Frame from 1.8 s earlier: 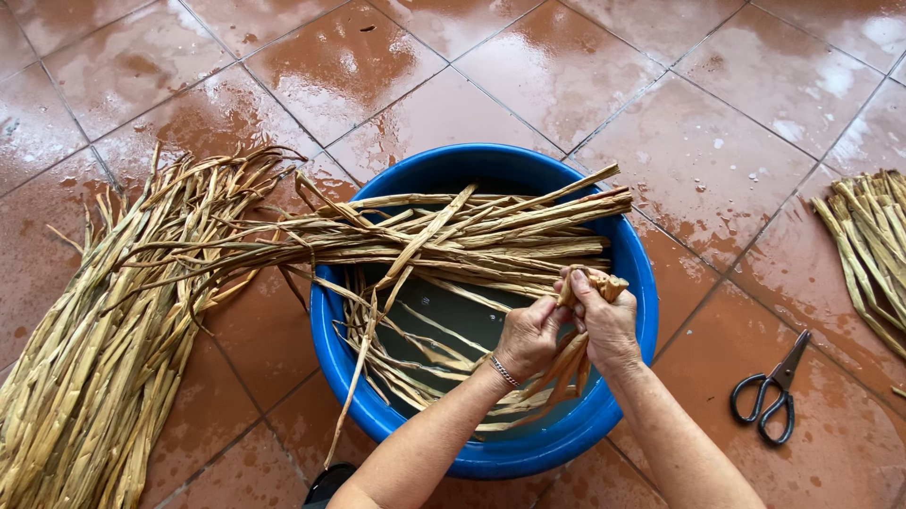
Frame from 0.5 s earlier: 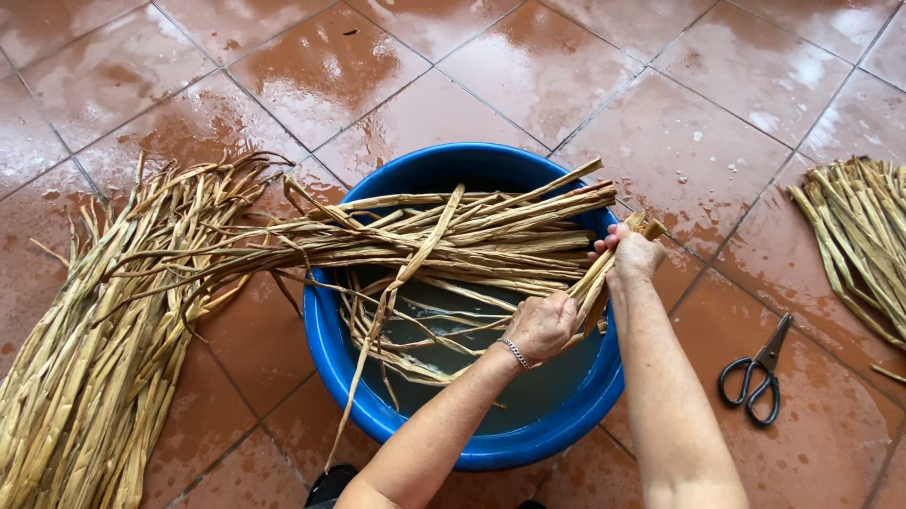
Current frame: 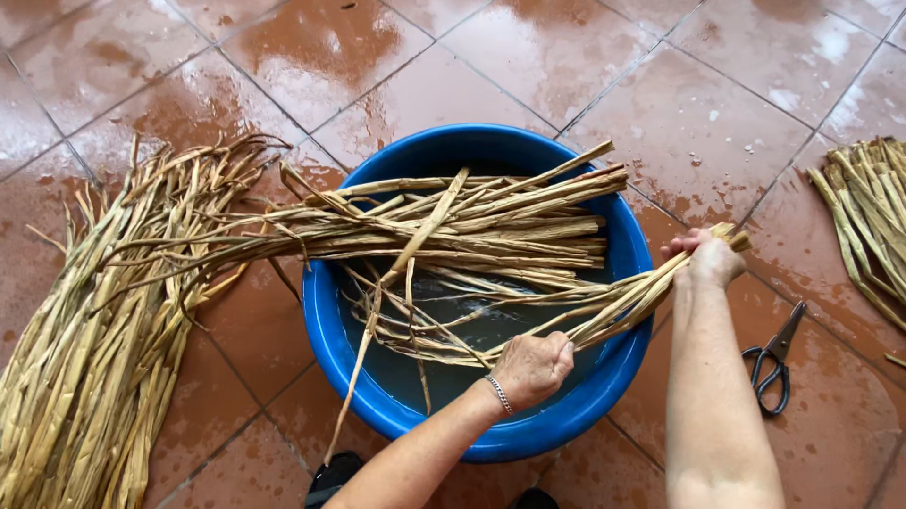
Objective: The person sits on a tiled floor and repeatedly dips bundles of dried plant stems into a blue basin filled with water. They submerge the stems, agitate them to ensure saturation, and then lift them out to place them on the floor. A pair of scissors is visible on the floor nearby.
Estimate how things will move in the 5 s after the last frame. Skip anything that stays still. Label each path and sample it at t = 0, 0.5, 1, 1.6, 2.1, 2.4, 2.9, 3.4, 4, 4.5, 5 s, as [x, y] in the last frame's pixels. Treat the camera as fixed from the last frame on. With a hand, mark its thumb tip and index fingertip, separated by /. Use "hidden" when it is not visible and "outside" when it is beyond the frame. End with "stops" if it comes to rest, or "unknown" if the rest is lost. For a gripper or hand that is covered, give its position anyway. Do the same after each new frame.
bundle of dried plant stems: [587, 322] [614, 327] [556, 384] [514, 410] [528, 381] [527, 390] [535, 371] [568, 341] [515, 405] [508, 416] [520, 401]
left hand: [567, 347]/[556, 356] [458, 370]/[449, 375] [381, 334]/[375, 336] [493, 293]/[493, 290] [498, 323]/[495, 324] [534, 302]/[540, 302] [561, 290]/[559, 300] [550, 365]/[541, 374] [412, 331]/[414, 323] [494, 322]/[491, 322] [524, 293]/[531, 299]
right hand: [704, 231]/[701, 235] [812, 258]/[811, 258] [659, 275]/[650, 284] [513, 350]/[502, 338] [573, 274]/[569, 266] [551, 287]/[550, 281] [574, 269]/[567, 267] [684, 240]/[680, 243] [575, 295]/[572, 303] [525, 343]/[534, 342] [544, 292]/[539, 286]

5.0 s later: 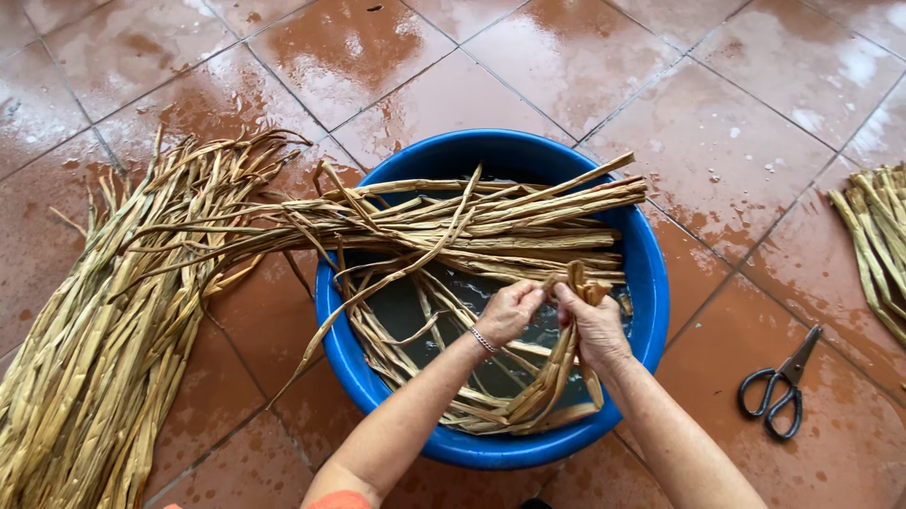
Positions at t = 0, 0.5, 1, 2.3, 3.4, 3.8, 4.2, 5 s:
bundle of dried plant stems: [531, 396] [554, 374] [565, 363] [538, 386] [622, 318] [650, 314] [719, 226] [677, 216]
left hand: [540, 291]/[547, 297] [572, 316]/[564, 323] [475, 358]/[465, 359] [555, 299]/[562, 310] [475, 348]/[472, 350] [539, 354]/[547, 275] [743, 267]/[733, 216] [613, 263]/[621, 254]
right hand: [561, 290]/[556, 284] [614, 258]/[614, 266] [672, 262]/[672, 266] [573, 288]/[564, 287] [864, 273]/[856, 274] [883, 229]/[852, 257] outside outside

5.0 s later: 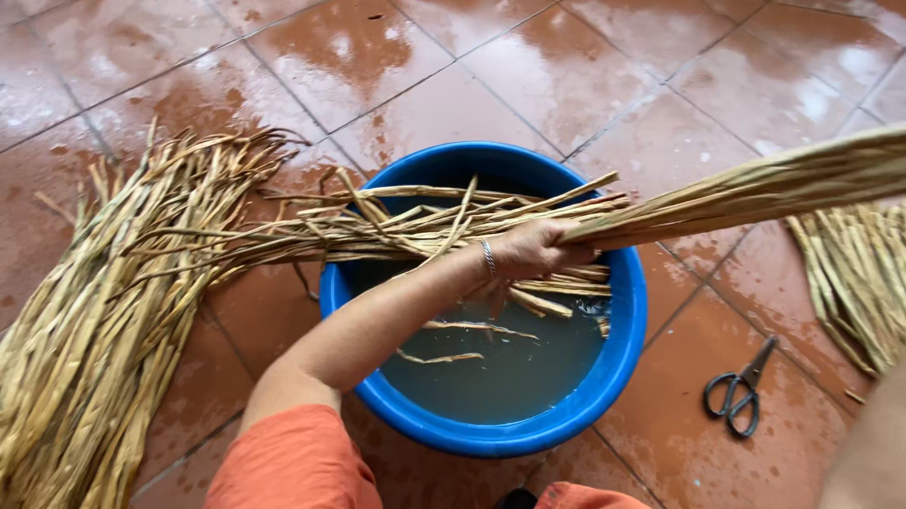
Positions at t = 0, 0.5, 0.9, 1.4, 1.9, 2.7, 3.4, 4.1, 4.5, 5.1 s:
bundle of dried plant stems: [651, 219] [583, 269] [504, 323] [490, 356] [510, 339] [549, 308] [493, 305] [485, 322] [498, 320] [498, 222]
left hand: [593, 261]/[601, 253] [459, 287]/[453, 279] [458, 347]/[471, 286] [434, 353]/[445, 336] [559, 305]/[564, 247] [588, 326]/[582, 247] [568, 296]/[573, 264] [544, 313]/[536, 305] [546, 309]/[539, 294] [522, 177]/[525, 189]
right hand: outside [764, 170]/[759, 186] [570, 288]/[574, 283] [520, 351]/[509, 347] [597, 203]/[581, 216] [674, 205]/[656, 219] [581, 280]/[577, 223] [551, 291]/[557, 291] [575, 275]/[589, 277] [501, 263]/[539, 206]

